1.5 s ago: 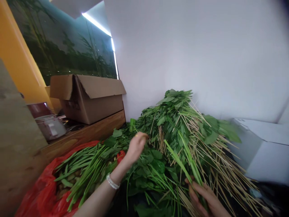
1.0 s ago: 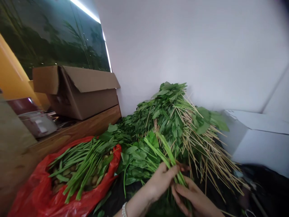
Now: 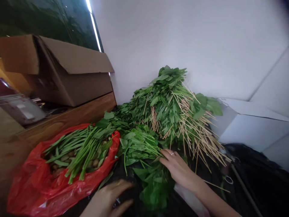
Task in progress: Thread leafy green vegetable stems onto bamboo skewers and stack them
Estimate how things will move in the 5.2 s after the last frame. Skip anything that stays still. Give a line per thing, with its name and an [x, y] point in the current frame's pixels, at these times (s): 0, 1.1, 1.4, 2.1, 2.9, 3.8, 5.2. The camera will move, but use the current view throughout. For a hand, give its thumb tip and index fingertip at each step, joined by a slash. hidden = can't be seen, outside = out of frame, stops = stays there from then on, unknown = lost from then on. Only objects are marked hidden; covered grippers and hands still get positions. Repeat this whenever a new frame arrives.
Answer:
bamboo skewer with leafy greens: [156, 182] [177, 161] [171, 146] [165, 142] [165, 144] [164, 147] [222, 24]
leafy green stem: hidden [142, 132] [146, 124] [149, 138] [149, 139] [152, 142] hidden
right hand: [172, 164]/[161, 162] [197, 168]/[198, 169] [187, 154]/[184, 152] [180, 151]/[174, 150] [180, 153]/[173, 152] [175, 154]/[168, 154] [225, 69]/[220, 69]

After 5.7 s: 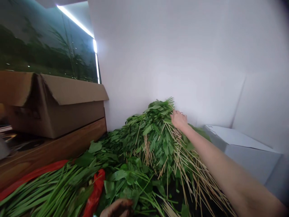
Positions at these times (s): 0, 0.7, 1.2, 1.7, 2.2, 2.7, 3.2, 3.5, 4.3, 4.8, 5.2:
bamboo skewer: hidden hidden hidden outside [171, 207] outside outside outside outside outside outside
leafy green stem: hidden hidden [148, 186] [145, 190] [144, 203] [136, 210] [135, 212] [137, 212] [137, 213] [138, 215] [138, 216]
right hand: [171, 115]/[173, 111] [177, 145]/[173, 144] outside outside [178, 214]/[170, 213] outside outside outside outside outside outside

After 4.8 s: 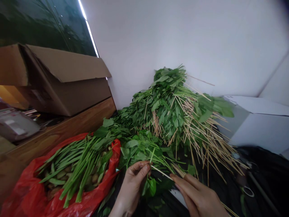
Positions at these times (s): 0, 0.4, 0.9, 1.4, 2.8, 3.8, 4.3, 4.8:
bamboo skewer: [171, 179] [171, 181] [169, 183] [192, 177] [176, 169] [172, 176] [185, 177] [186, 176]
leafy green stem: [149, 171] [149, 172] [163, 185] [188, 180] [173, 173] [169, 179] [182, 180] [182, 179]
leafy green stem: hidden hidden hidden [158, 156] [154, 166] [163, 179] [179, 180] [180, 178]
left hand: [149, 166]/[149, 166] [150, 168]/[150, 167] [163, 181]/[163, 180] [163, 162]/[165, 164] [158, 155]/[156, 152] [168, 174]/[166, 172] [153, 144]/[157, 144] [150, 140]/[153, 138]
right hand: [183, 187]/[169, 177] [183, 190]/[169, 179] [176, 189]/[168, 186] [197, 184]/[192, 181] [186, 178]/[175, 171] [180, 183]/[171, 179] [192, 185]/[185, 179] [192, 184]/[184, 179]

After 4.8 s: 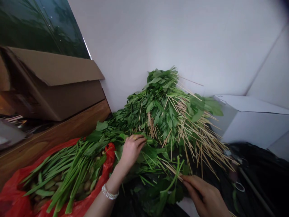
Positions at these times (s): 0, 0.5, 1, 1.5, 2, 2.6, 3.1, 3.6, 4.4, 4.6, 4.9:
bamboo skewer: [181, 177] [172, 170] [170, 170] [169, 172] [168, 176] [181, 177] [173, 172] [170, 170] [168, 176] [166, 178] [169, 175]
leafy green stem: [177, 180] [167, 173] [166, 173] [165, 174] [164, 179] [178, 179] [170, 175] [167, 173] hidden hidden hidden
leafy green stem: [174, 179] [165, 172] [164, 173] [163, 174] [162, 180] [175, 179] [168, 174] [165, 172] hidden hidden hidden
leafy green stem: [140, 140] [147, 158] [149, 161] [150, 164] [160, 177] [173, 176] [166, 172] [162, 170] hidden hidden hidden
leafy green stem: hidden hidden hidden hidden hidden [144, 142] [144, 151] [149, 159] [148, 168] [157, 175] [158, 172]
left hand: [145, 142]/[147, 140] [148, 152]/[148, 149] [151, 156]/[149, 153] [152, 160]/[152, 158] [162, 171]/[164, 177] [148, 143]/[151, 141] [149, 149]/[149, 148] [153, 157]/[153, 155] [154, 165]/[151, 163] [157, 171]/[155, 169] [154, 165]/[155, 158]
right hand: [186, 184]/[179, 180] [178, 175]/[171, 173] [177, 176]/[168, 173] [176, 178]/[166, 174] [173, 179]/[168, 183] [186, 183]/[181, 181] [180, 178]/[173, 176] [177, 175]/[169, 174] [175, 182]/[168, 182] [173, 183]/[166, 182] [175, 178]/[170, 182]

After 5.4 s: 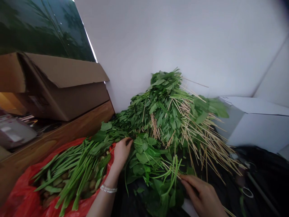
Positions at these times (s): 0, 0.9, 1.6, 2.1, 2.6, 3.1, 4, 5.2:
bamboo skewer: [178, 176] [171, 171] [172, 178] [185, 181] [177, 174] [172, 172] [172, 175] [186, 181]
leafy green stem: [166, 174] [159, 169] hidden hidden hidden hidden hidden hidden
leafy green stem: [131, 141] [150, 160] [154, 168] [171, 178] [164, 169] [160, 167] hidden hidden
leafy green stem: hidden hidden hidden [148, 155] [148, 154] [151, 160] [152, 166] [173, 174]
left hand: [133, 141]/[133, 140] [152, 156]/[151, 153] [158, 168]/[156, 165] [148, 159]/[153, 159] [153, 152]/[152, 149] [156, 158]/[154, 155] [156, 163]/[153, 160] [152, 150]/[155, 149]
right hand: [182, 182]/[177, 179] [176, 175]/[168, 176] [176, 183]/[170, 184] [190, 188]/[185, 185] [181, 180]/[175, 176] [177, 177]/[170, 175] [176, 180]/[169, 178] [189, 188]/[184, 185]

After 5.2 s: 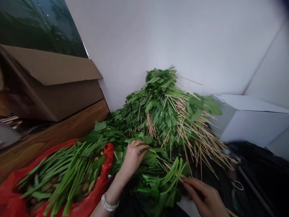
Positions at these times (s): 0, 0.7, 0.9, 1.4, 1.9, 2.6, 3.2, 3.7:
bamboo skewer: [181, 179] [168, 173] [167, 173] [168, 175] [167, 176] [181, 183] [180, 182] [170, 172]
leafy green stem: [169, 172] [157, 166] [156, 166] [157, 168] [156, 170] hidden hidden hidden
broad-leafed green stem: [144, 148] [145, 165] [145, 165] [146, 165] [147, 168] [164, 178] [164, 176] [155, 167]
leafy green stem: hidden hidden hidden hidden hidden [150, 149] [144, 132] [149, 155]
left hand: [147, 150]/[150, 148] [149, 158]/[148, 156] [150, 159]/[148, 157] [150, 159]/[149, 158] [152, 164]/[149, 161] [152, 151]/[156, 152] [146, 134]/[148, 133] [152, 154]/[153, 156]
right hand: [184, 186]/[180, 183] [173, 178]/[165, 176] [172, 178]/[165, 178] [173, 179]/[165, 178] [172, 181]/[166, 182] [184, 192]/[178, 188] [184, 190]/[178, 186] [174, 177]/[168, 174]

